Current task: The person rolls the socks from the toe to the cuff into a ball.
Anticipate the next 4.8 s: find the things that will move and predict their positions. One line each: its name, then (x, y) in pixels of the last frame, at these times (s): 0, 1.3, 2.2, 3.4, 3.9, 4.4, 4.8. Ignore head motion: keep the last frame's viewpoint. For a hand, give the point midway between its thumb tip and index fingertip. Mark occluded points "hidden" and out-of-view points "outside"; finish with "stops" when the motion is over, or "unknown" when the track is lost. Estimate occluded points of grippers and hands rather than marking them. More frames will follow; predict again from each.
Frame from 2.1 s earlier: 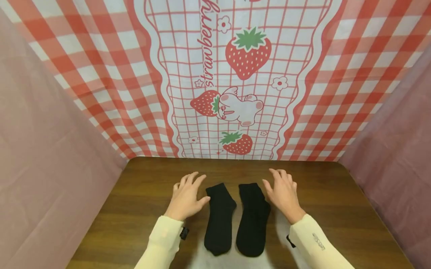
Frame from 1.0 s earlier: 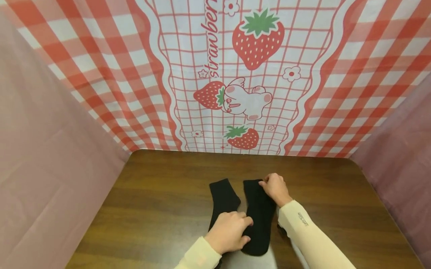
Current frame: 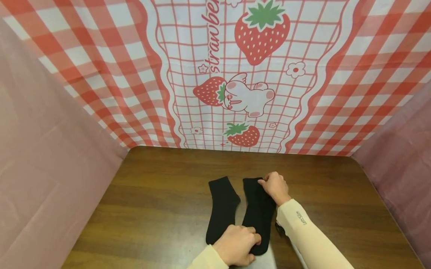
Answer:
black sock: (259, 214) (258, 213) (257, 211) (245, 206) (235, 206) (227, 207) (225, 207)
left hand: (260, 250) (256, 249) (258, 247) (246, 246) (236, 246) (228, 245) (226, 244)
right hand: (265, 180) (265, 182) (264, 177) (252, 170) (242, 169) (235, 170) (232, 172)

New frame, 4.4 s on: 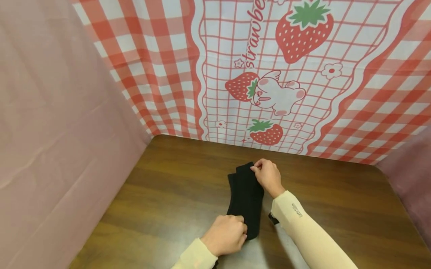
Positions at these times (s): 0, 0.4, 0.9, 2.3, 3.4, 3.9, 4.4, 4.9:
black sock: (249, 200) (246, 200) (244, 200) (241, 200) stops
left hand: (248, 236) (247, 234) (243, 234) (238, 234) (237, 229) (238, 230) (240, 230) (238, 226)
right hand: (257, 166) (253, 168) (251, 168) (249, 171) (249, 166) (250, 167) (251, 170) (246, 209)

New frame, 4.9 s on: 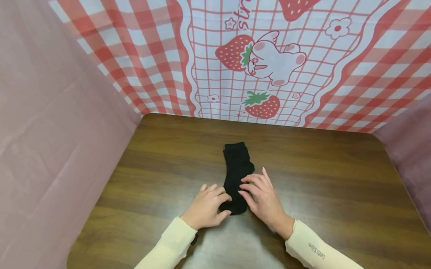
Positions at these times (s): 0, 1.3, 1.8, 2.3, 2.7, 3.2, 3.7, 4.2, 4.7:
right hand: (243, 189) (239, 214) (240, 211) (241, 208) (241, 209) (241, 206) (240, 207) (240, 204) (241, 203)

